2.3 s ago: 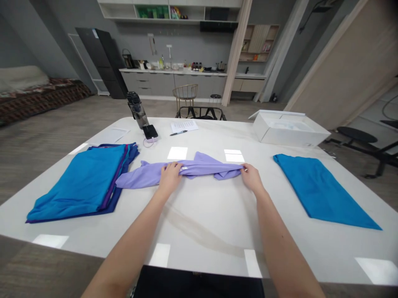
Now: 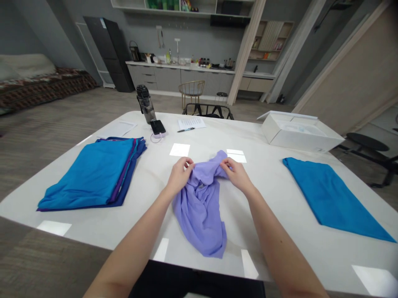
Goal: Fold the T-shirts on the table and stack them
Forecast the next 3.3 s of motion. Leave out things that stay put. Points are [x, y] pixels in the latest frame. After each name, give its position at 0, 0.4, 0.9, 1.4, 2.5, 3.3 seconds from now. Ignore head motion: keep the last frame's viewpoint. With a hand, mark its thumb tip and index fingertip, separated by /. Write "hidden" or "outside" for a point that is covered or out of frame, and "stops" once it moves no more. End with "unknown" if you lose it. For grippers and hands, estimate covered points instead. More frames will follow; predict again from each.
lavender printed T-shirt: [202, 203] [206, 197] [215, 189] [208, 187] [198, 176] [215, 168]
left hand: [194, 164]/[193, 165] [199, 167]/[201, 166] [213, 169]/[212, 163] [198, 185]/[198, 188] [169, 165]/[169, 168] [200, 179]/[202, 175]
right hand: [220, 163]/[221, 167] [229, 153]/[231, 157] [240, 158]/[237, 155] [239, 172]/[238, 172] [241, 160]/[237, 160] [246, 147]/[247, 149]

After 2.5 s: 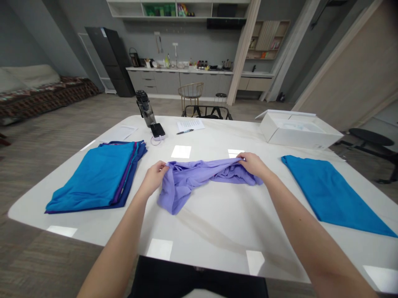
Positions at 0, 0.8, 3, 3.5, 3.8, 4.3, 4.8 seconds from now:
lavender printed T-shirt: [196, 176] [212, 168] [192, 174] [192, 174] [192, 179] [196, 183] [206, 185]
left hand: [168, 167]/[168, 169] [199, 180]/[201, 175] [185, 151]/[186, 154] [187, 146]/[185, 142] [205, 174]/[204, 174] [213, 158]/[213, 157] [182, 147]/[181, 143]
right hand: [239, 160]/[235, 160] [244, 147]/[245, 149] unknown

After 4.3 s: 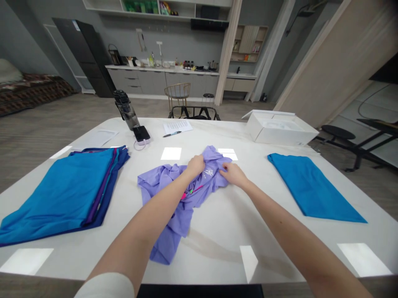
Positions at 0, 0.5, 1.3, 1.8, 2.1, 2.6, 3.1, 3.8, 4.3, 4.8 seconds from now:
lavender printed T-shirt: [185, 189] [196, 189] [203, 188] [204, 179] [204, 172] [204, 176] [206, 180] [207, 184] [211, 195] [207, 194]
left hand: [202, 161]/[202, 160] [169, 151]/[167, 147] [190, 149]/[187, 144] [192, 150]/[192, 145] [199, 182]/[202, 181] [189, 218]/[190, 213] [170, 222]/[178, 214] [160, 231]/[170, 225] [160, 269]/[167, 267] [136, 258]/[150, 246]
right hand: [221, 170]/[224, 172] [258, 161]/[262, 158] [219, 148]/[222, 144] [215, 149]/[216, 145] [203, 179]/[203, 178] [211, 222]/[210, 217] [245, 230]/[238, 222] [252, 235]/[248, 229] [268, 257]/[265, 258] [252, 234]/[258, 236]

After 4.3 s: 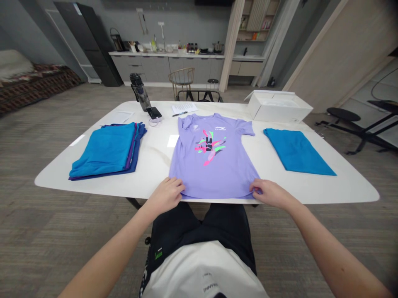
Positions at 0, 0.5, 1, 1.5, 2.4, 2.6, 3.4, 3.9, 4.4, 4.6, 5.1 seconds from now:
lavender printed T-shirt: [213, 154] [210, 155] [209, 157] [209, 165] [210, 161] [211, 160] [212, 155] [212, 158] stops
left hand: [179, 191]/[182, 192] [162, 186]/[170, 182] [182, 148]/[186, 145] [184, 121]/[186, 118] [176, 117]/[177, 115] [189, 117]/[189, 116] [197, 113]/[197, 110] [185, 120]/[181, 117] [200, 120]/[197, 117] [200, 119]/[198, 116] [200, 133]/[199, 129]
right hand: [252, 189]/[250, 191] [243, 179]/[247, 181] [229, 156]/[231, 158] [234, 126]/[234, 127] [236, 123]/[241, 123] [225, 119]/[226, 117] [228, 112]/[229, 112] [234, 120]/[239, 119] [212, 119]/[216, 117] [214, 118]/[217, 115] [222, 128]/[225, 125]

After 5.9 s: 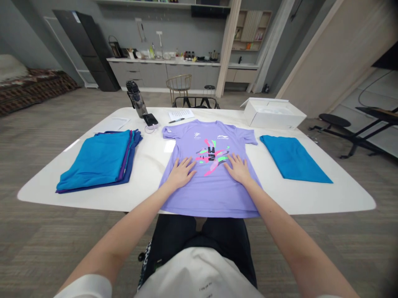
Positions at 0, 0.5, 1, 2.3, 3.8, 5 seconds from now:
left hand: [195, 171]/[196, 162] [202, 183]/[198, 170] [200, 177]/[200, 166] [184, 129]/[177, 127] unknown
right hand: [224, 164]/[227, 156] [220, 173]/[221, 163] [226, 175]/[226, 164] [231, 126]/[235, 125] [199, 133]/[200, 131] [191, 131]/[192, 130]

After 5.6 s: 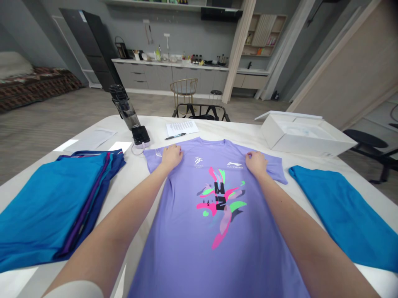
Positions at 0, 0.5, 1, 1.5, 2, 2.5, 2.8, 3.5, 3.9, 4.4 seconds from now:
lavender printed T-shirt: [218, 210] [218, 210] [216, 208] [216, 206] [215, 205] [216, 207] [217, 210] [217, 221] [219, 223] [223, 234]
left hand: [181, 152]/[180, 151] [181, 150]/[180, 150] [196, 150]/[195, 145] [196, 149]/[192, 144] [200, 147]/[194, 141] [193, 155]/[190, 149] [196, 159]/[194, 151] [206, 201]/[203, 184] [209, 248]/[209, 219] outside/[205, 268]
right hand: [247, 155]/[247, 155] [246, 155]/[246, 157] [257, 154]/[258, 152] [249, 152]/[256, 149] [224, 149]/[230, 144] [239, 156]/[242, 151] [232, 159]/[234, 152] [239, 194]/[241, 181] [238, 236]/[236, 212] outside/[256, 265]

